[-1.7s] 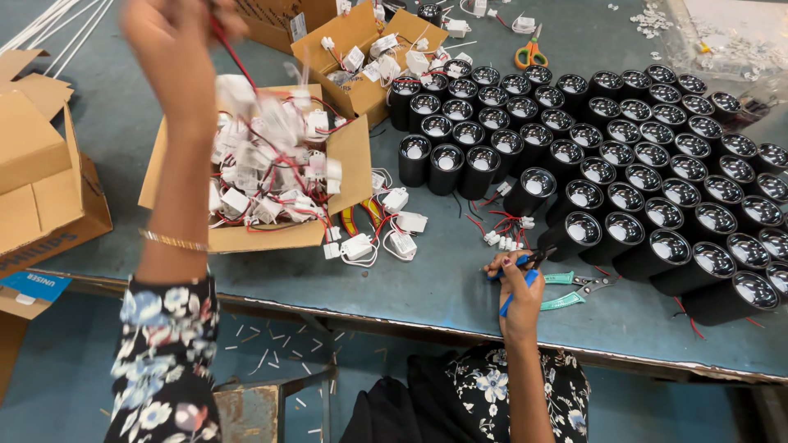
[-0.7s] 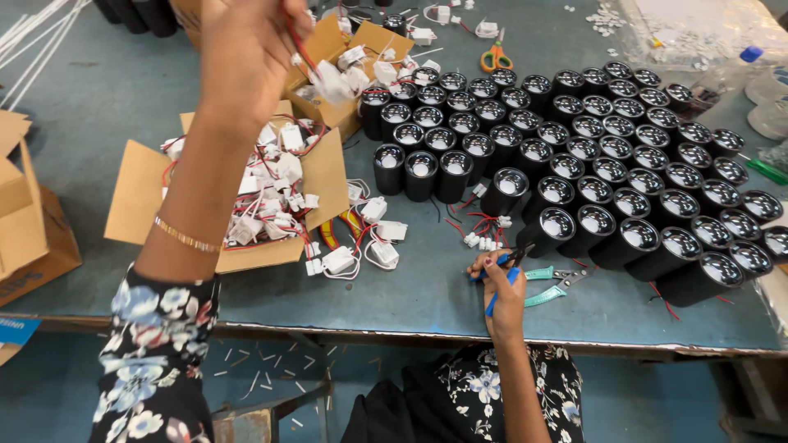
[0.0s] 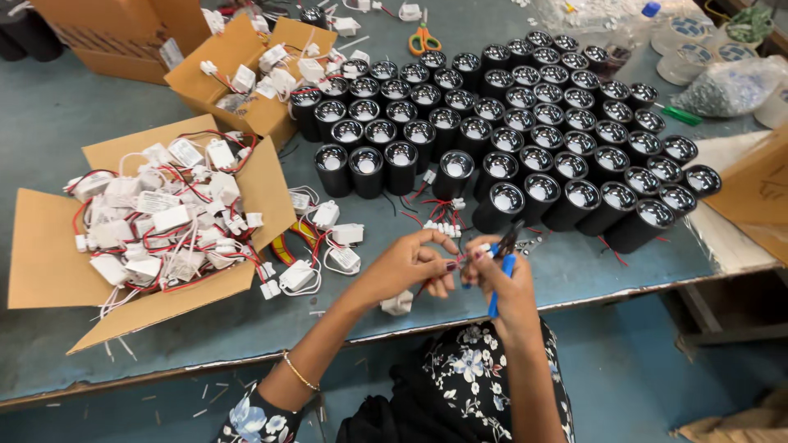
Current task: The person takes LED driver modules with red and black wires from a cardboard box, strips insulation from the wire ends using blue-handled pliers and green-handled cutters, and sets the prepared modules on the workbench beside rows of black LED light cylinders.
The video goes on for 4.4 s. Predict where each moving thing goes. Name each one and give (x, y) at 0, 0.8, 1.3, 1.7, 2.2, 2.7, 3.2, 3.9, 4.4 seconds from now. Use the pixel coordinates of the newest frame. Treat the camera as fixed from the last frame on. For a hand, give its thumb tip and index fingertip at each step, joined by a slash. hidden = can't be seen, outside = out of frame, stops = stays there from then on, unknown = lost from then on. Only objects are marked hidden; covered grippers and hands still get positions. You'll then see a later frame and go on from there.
blue-handled pliers: (502, 261) (454, 300) (457, 301) (461, 296) (458, 296) (452, 298) (454, 293) (443, 267) (458, 229)
white LED driver module with wires: (396, 302) (390, 293) (392, 293) (394, 292) (397, 294) (396, 295) (393, 291) (385, 291) (378, 294)
small white connector with red and black leads: (483, 250) (472, 249) (477, 269) (478, 264) (477, 260) (479, 265) (477, 262) (460, 230) (431, 224)
left hand: (445, 267)/(450, 259) (422, 272)/(428, 273) (423, 282)/(429, 285) (412, 259)/(424, 265) (423, 275)/(429, 275) (423, 278)/(429, 278) (409, 262)/(422, 264) (406, 267)/(411, 268) (394, 261)/(402, 262)
right hand: (477, 253)/(469, 248) (445, 293)/(444, 324) (438, 307)/(446, 327) (442, 297)/(463, 322) (438, 295)/(448, 318) (435, 301)/(438, 319) (437, 293)/(460, 315) (426, 274)/(452, 285) (438, 212)/(446, 235)

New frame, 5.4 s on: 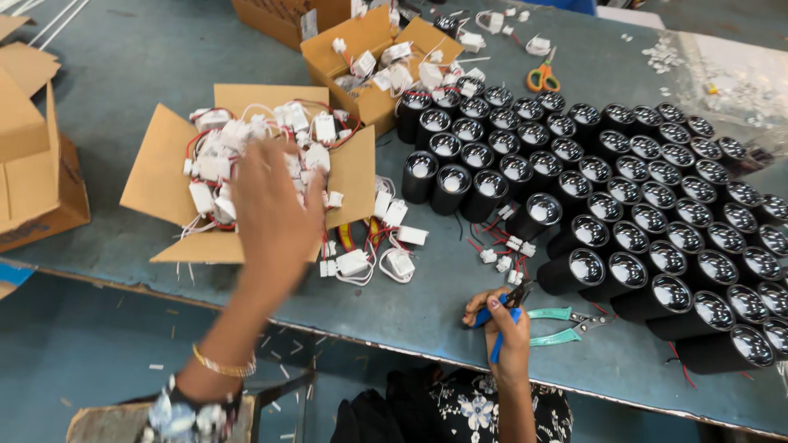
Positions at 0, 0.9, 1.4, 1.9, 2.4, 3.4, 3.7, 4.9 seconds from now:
blue-handled pliers: (502, 314) (504, 326) (526, 339) (485, 350) (478, 349) stops
white LED driver module with wires: hidden (431, 284) (431, 346) (423, 330) (420, 322) stops
small white connector with red and black leads: hidden (493, 166) (528, 309) (520, 310) (517, 308) (519, 327) (522, 331) (514, 315)
left hand: (319, 186)/(302, 167) (442, 210)/(453, 224) (472, 321)/(470, 336) (462, 306)/(464, 321) (461, 305)/(462, 320) (450, 309)/(461, 310) (451, 307)/(464, 308) (445, 302)/(458, 303)
right hand: (493, 301)/(487, 304) (490, 315)/(482, 317) (504, 325)/(496, 317) (466, 351)/(462, 358) (461, 354)/(458, 367) (466, 343)/(463, 358) (465, 345)/(457, 356) (460, 334)/(472, 358)

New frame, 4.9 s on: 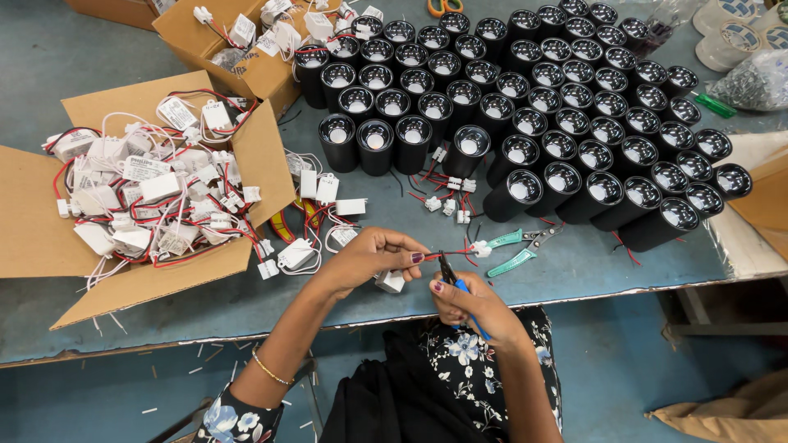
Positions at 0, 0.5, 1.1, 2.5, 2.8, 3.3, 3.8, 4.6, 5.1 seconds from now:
blue-handled pliers: (456, 285) (474, 229) (456, 179) hidden hidden (261, 196) stops
green-handled wire cutters: (518, 247) (518, 247) (518, 247) (453, 221) (471, 237) (503, 274) (446, 310) (444, 320) (439, 324)
white LED driver module with wires: (390, 281) (394, 251) (377, 231) (356, 235) (357, 243) (369, 254) (374, 248) (363, 250) (360, 249)
small white connector with red and black leads: (480, 249) (439, 207) hidden hidden hidden hidden hidden hidden hidden
left hand: (412, 258)/(425, 255) (416, 209)/(425, 213) (404, 204)/(417, 198) (378, 214)/(388, 213) (378, 220)/(387, 222) (392, 237)/(400, 236) (400, 232)/(410, 232) (398, 231)/(405, 236) (397, 231)/(403, 237)
right hand: (434, 283)/(453, 302) (456, 207)/(464, 232) (421, 170)/(415, 179) (436, 204)/(447, 198) (454, 221)/(469, 212) (496, 259)/(506, 242) (438, 279)/(426, 257) (405, 293)/(409, 258) (400, 288)/(406, 258)

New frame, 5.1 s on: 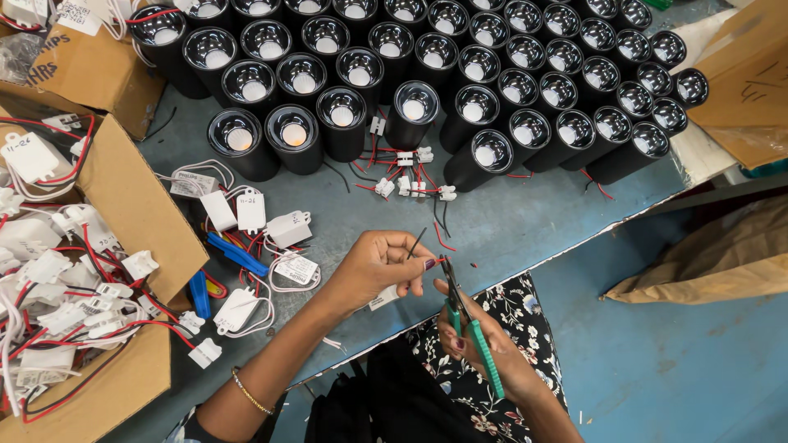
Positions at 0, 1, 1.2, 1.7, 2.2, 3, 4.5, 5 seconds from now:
green-handled wire cutters: (464, 320) (471, 318) (467, 316) (466, 324) (484, 321) (473, 314) stops
left hand: (425, 262)/(430, 264) (431, 267)/(434, 269) (431, 267)/(435, 272) (430, 264)/(436, 274) (428, 269)/(438, 277) (424, 245)/(436, 254) (427, 269)/(434, 287) (431, 268)/(434, 287)
right hand: (458, 343)/(436, 283) (446, 338)/(445, 299) (445, 334)/(449, 301) (479, 315)/(447, 308) (490, 334)/(458, 309) (455, 377)/(461, 279) (473, 354)/(436, 305) (456, 349)/(459, 329)

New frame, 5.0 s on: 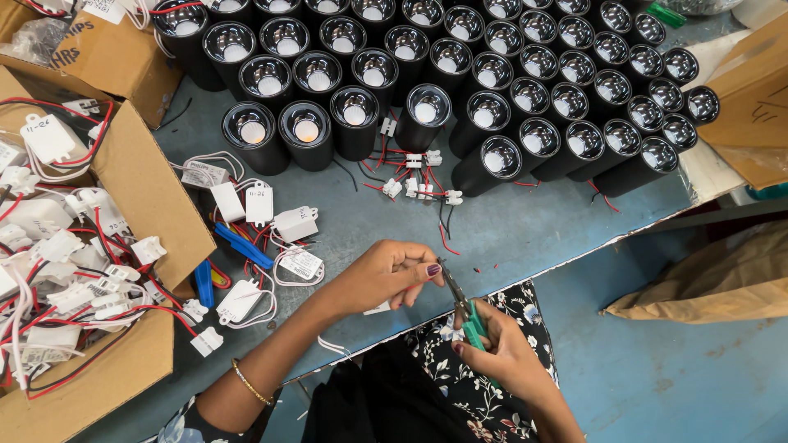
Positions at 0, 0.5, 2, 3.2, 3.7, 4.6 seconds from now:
green-handled wire cutters: (469, 316) (489, 306) (462, 312) stops
left hand: (434, 269)/(436, 288) (421, 261)/(436, 273) (421, 253)/(427, 257) (421, 258)/(423, 264) stops
right hand: (454, 351)/(458, 332) (487, 325)/(455, 300) (453, 373)/(431, 286) (468, 338)/(431, 288) (455, 330)/(429, 290) (484, 328)/(430, 285)

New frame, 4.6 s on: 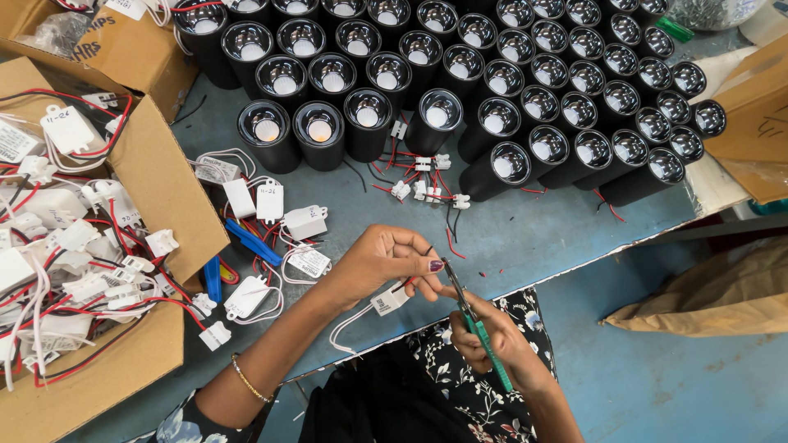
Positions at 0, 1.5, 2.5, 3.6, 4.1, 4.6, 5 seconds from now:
green-handled wire cutters: (472, 320) (482, 320) (475, 329) (465, 321) (469, 329) (547, 295) (440, 325)
right hand: (494, 330)/(438, 287) (495, 343)/(455, 296) (457, 375)/(436, 295) (467, 332)/(446, 298) (484, 327)/(453, 305) (528, 314)/(508, 274) (409, 337)/(410, 290)

